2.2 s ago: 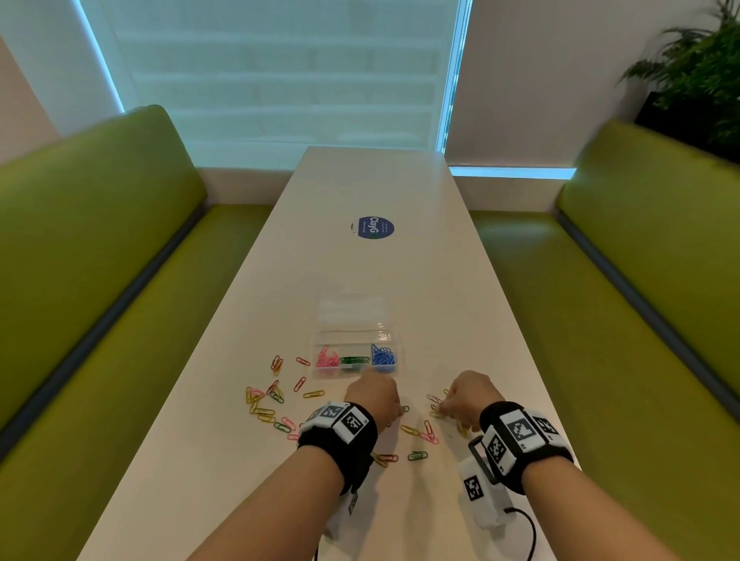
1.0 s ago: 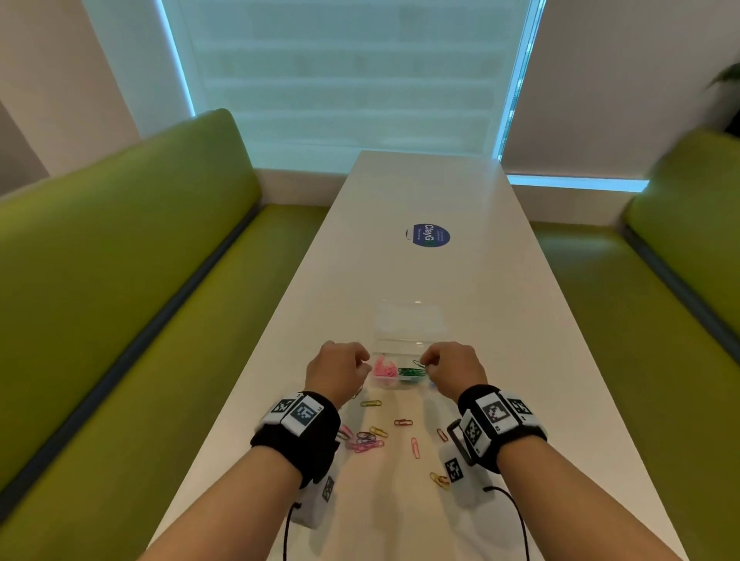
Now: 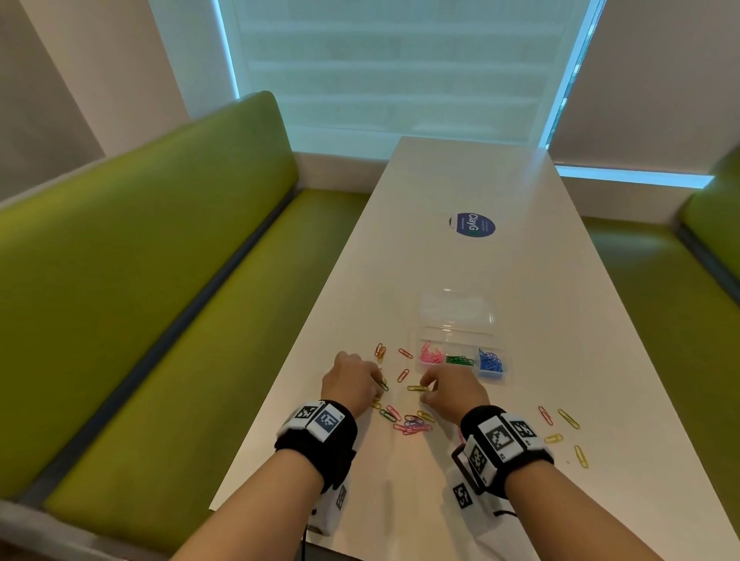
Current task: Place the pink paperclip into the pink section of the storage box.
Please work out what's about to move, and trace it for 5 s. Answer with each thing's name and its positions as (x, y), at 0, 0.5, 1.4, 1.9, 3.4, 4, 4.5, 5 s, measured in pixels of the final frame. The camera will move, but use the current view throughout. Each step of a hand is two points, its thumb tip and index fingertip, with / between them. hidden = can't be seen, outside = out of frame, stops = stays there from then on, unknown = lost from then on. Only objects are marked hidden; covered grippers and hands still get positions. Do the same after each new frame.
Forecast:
red paperclip: (492, 427) (492, 427) (492, 427) (492, 427) (492, 427) (488, 429) (494, 447) (482, 436)
green paperclip: (383, 385) (388, 395) (412, 371) hidden hidden hidden hidden hidden
green paperclip: (387, 415) (387, 415) (422, 410) (496, 391) hidden hidden hidden hidden
left hand: (382, 380)/(382, 370) (384, 386)/(380, 381) (403, 365)/(409, 360) (454, 343)/(458, 340) (458, 386)/(456, 384) (456, 410)/(455, 401) (490, 434)/(489, 429) (473, 417)/(472, 418)
right hand: (421, 391)/(418, 380) (398, 412)/(397, 405) (425, 405)/(428, 411) (506, 384)/(494, 384) (498, 418)/(501, 409) (495, 432)/(496, 438) (496, 445)/(506, 452) (501, 471)/(503, 466)

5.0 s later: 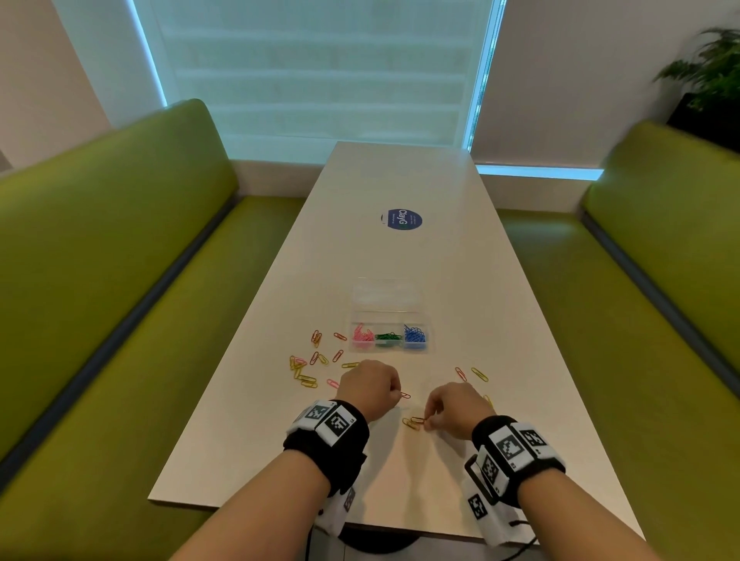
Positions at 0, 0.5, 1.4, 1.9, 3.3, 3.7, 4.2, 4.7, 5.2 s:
red paperclip: (405, 396) (391, 354) (383, 323) hidden hidden hidden hidden hidden hidden
red paperclip: (417, 420) (421, 390) (408, 322) (386, 321) hidden hidden hidden hidden hidden
red paperclip: (381, 378) (381, 378) (381, 378) (381, 378) (399, 365) (396, 363) (371, 339) (374, 323) hidden
red paperclip: (460, 374) hidden hidden hidden (458, 371) (430, 345) (396, 315) hidden hidden
left hand: (396, 380)/(397, 382) (384, 342)/(384, 346) (381, 307)/(379, 306) (366, 307)/(366, 308) (394, 359)/(393, 363) (388, 354)/(395, 354) (357, 333)/(367, 331) (368, 318)/(373, 314) (376, 309)/(381, 310)
right hand: (422, 423)/(424, 418) (427, 393)/(431, 393) (414, 323)/(416, 324) (395, 315)/(396, 317) (453, 373)/(467, 377) (454, 375)/(465, 382) (406, 312)/(396, 312) (414, 310)/(403, 308) (432, 320)/(425, 322)

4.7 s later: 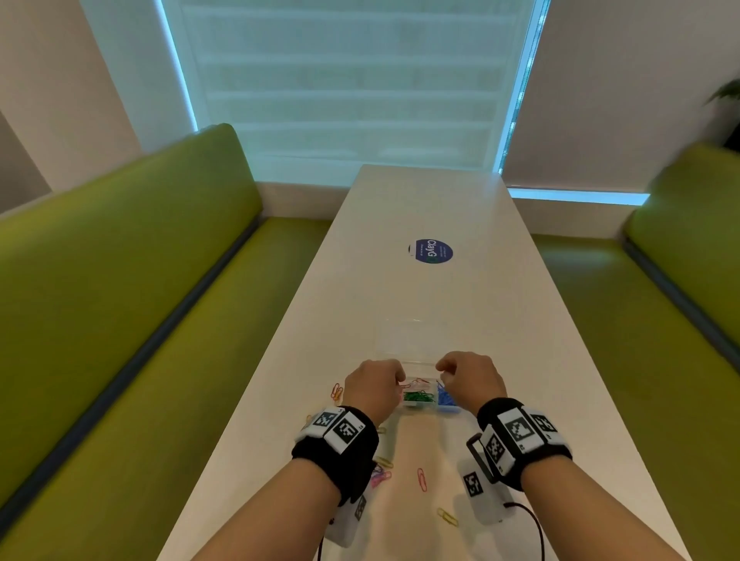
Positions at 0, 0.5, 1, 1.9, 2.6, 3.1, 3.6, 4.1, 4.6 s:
left hand: (396, 376)/(402, 370) (405, 364)/(410, 363) (334, 382)/(342, 368) (331, 401)/(339, 393) (349, 412)/(348, 409) (352, 415)/(351, 406) (367, 405)/(363, 388) (355, 412)/(360, 413) (352, 399)/(354, 397)
right hand: (450, 368)/(436, 363) (471, 382)/(462, 383) (404, 379)/(396, 374) (366, 426)/(344, 410) (370, 419)/(358, 409) (364, 413)/(364, 408) (386, 383)/(385, 386) (423, 368)/(416, 370) (378, 405)/(372, 405)

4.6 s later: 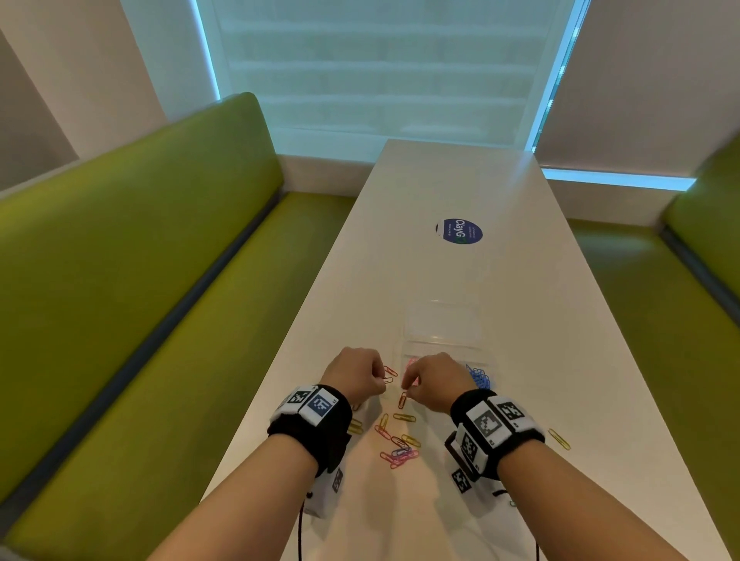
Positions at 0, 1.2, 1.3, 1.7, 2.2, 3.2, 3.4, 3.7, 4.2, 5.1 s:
red paperclip: (391, 371) (396, 376) (398, 376) (400, 370) (398, 369) (406, 368) (401, 364) (401, 364) (435, 355) hidden
red paperclip: (402, 400) (412, 414) (413, 415) (413, 415) (411, 414) (440, 373) (445, 366) (454, 354) hidden hidden
left hand: (379, 378)/(381, 376) (389, 374)/(392, 366) (391, 375)/(394, 366) (393, 370)/(393, 360) (388, 368)/(395, 364) (395, 363)/(403, 358) (390, 358)/(398, 355) (391, 357)/(399, 354) (425, 345)/(433, 345) (389, 372)/(389, 360)
right hand: (406, 386)/(400, 385) (406, 407)/(407, 404) (401, 398)/(402, 384) (399, 378)/(402, 378) (417, 409)/(412, 406) (414, 414)/(421, 411) (413, 406)/(425, 411) (453, 356)/(457, 358) (476, 344)/(465, 344) (450, 364)/(441, 363)

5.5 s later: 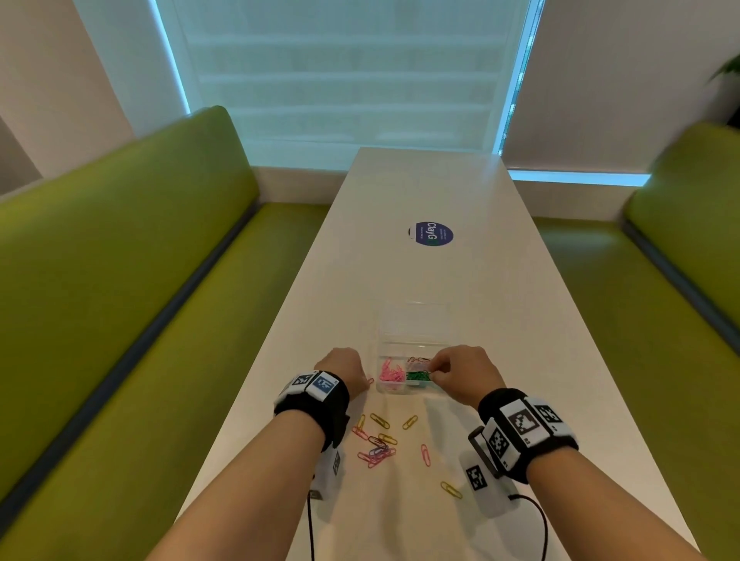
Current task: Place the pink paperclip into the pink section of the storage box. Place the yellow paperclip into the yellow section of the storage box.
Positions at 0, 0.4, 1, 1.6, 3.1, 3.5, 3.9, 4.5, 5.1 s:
left hand: (366, 378)/(354, 383) (370, 352)/(370, 353) (424, 345)/(427, 343) (450, 387)/(453, 388) (477, 421)/(476, 415) (426, 373)/(426, 374) (410, 345)/(414, 347) (323, 386)/(324, 378) (345, 405)/(335, 405)
right hand: (436, 369)/(426, 368) (437, 366)/(430, 365) (470, 368)/(463, 367) (526, 430)/(517, 418) (497, 440)/(494, 434) (482, 417)/(480, 402) (503, 420)/(500, 412) (411, 402)/(405, 393) (429, 406)/(424, 397)

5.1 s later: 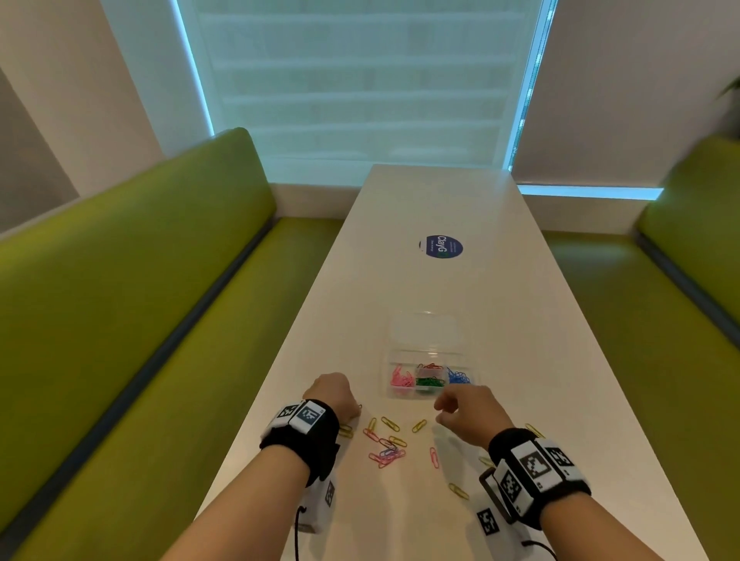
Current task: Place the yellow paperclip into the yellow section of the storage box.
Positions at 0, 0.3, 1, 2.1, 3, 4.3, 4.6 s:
red paperclip: (358, 408) (362, 399) hidden (436, 366) hidden hidden hidden
left hand: (357, 409)/(348, 409) (358, 394)/(355, 396) (371, 395)/(370, 391) (427, 356)/(429, 354) (407, 371)/(410, 369) (451, 461)/(439, 447) (454, 462)/(443, 455)
right hand: (437, 410)/(432, 401) (412, 423)/(411, 416) (392, 448)/(396, 438) (445, 442)/(439, 430) (450, 355)/(438, 353) (509, 467)/(509, 451) (515, 474)/(514, 458)

